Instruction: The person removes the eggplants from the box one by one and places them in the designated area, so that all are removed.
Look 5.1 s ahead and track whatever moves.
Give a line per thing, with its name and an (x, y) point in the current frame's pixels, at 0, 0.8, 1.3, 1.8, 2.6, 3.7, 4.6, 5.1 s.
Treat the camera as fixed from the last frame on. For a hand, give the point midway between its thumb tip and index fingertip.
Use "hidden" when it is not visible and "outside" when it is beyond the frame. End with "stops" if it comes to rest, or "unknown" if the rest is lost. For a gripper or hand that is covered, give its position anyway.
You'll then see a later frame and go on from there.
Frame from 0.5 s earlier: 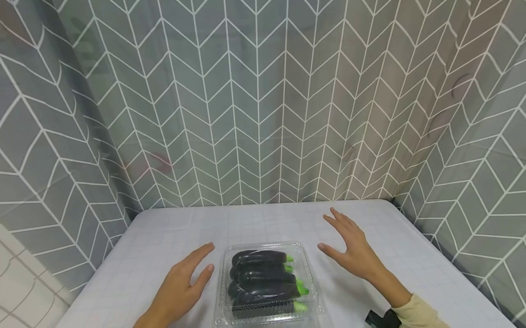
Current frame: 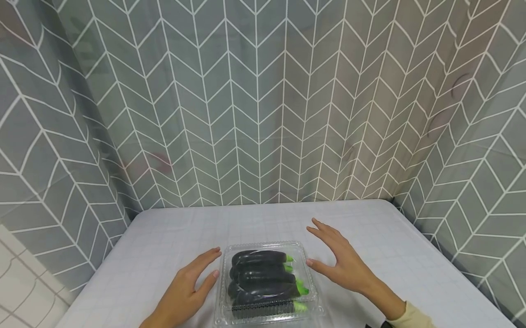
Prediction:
left hand: (218, 264) (232, 286) (235, 295) (236, 295) (236, 297) (240, 296) (239, 297) (237, 299)
right hand: (306, 246) (292, 290) (293, 297) (294, 299) (293, 304) (294, 296) stops

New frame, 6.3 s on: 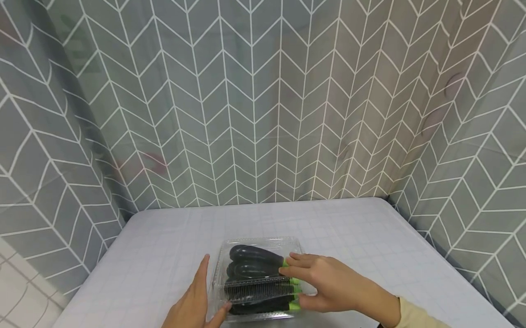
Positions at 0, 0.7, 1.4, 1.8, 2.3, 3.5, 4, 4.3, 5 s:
clear plastic hinged box lid: (260, 267) (260, 253) (262, 233) (261, 224) (260, 222) (260, 215) (260, 212) stops
left hand: (219, 282) (224, 291) (224, 291) (224, 290) (224, 290) (225, 291) (225, 289) stops
right hand: (290, 287) (287, 264) (288, 233) (295, 221) (295, 214) (290, 219) stops

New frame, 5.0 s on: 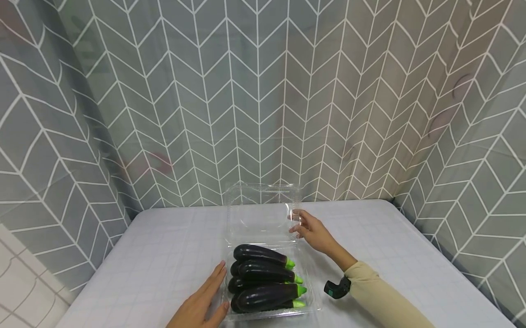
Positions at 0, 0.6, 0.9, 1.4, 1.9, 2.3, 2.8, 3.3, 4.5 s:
clear plastic hinged box lid: (263, 210) (262, 212) (262, 218) (262, 223) stops
right hand: (292, 221) (290, 223) (291, 227) (290, 231) (290, 232) (290, 229) (294, 228) (276, 248) (265, 273)

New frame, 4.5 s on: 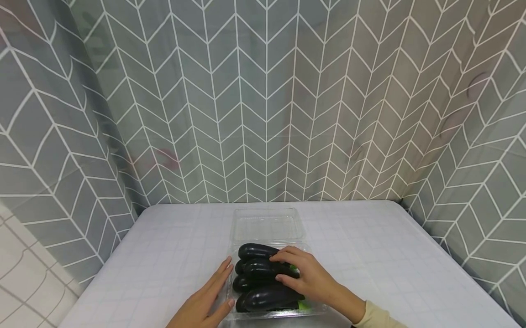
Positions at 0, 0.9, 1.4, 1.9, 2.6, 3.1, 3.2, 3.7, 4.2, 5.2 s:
dark purple eggplant with green stem: (270, 269) (271, 268) (273, 263) (278, 250) (288, 241) (295, 232) (297, 230) (304, 222) (311, 213) (321, 207)
right hand: (271, 273) (271, 272) (270, 265) (277, 253) (286, 242) (294, 233) (296, 231) (303, 223) (312, 212) (323, 206)

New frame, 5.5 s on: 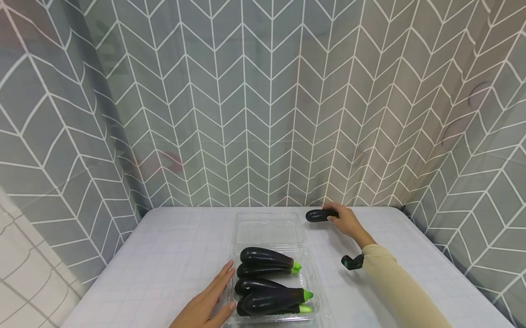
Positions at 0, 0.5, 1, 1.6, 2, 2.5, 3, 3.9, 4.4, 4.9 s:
right hand: (326, 214) (325, 218) (325, 220) (328, 214) (328, 210) (324, 209) (317, 213) (306, 226) (300, 237) (293, 251)

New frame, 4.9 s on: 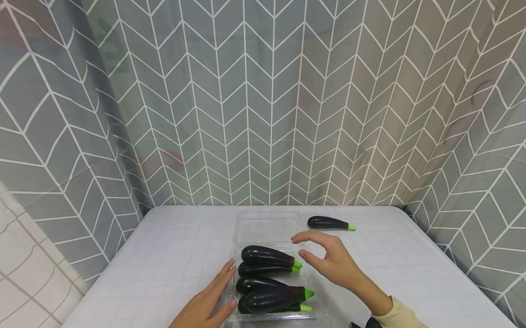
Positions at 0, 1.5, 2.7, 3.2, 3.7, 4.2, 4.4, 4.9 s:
dark purple eggplant with green stem: (276, 298) (276, 297) (285, 267) (294, 253) (301, 243) (308, 235) (313, 232) (320, 228)
right hand: (294, 250) (276, 299) (287, 269) (297, 255) (303, 245) (311, 238) (316, 235) (324, 231)

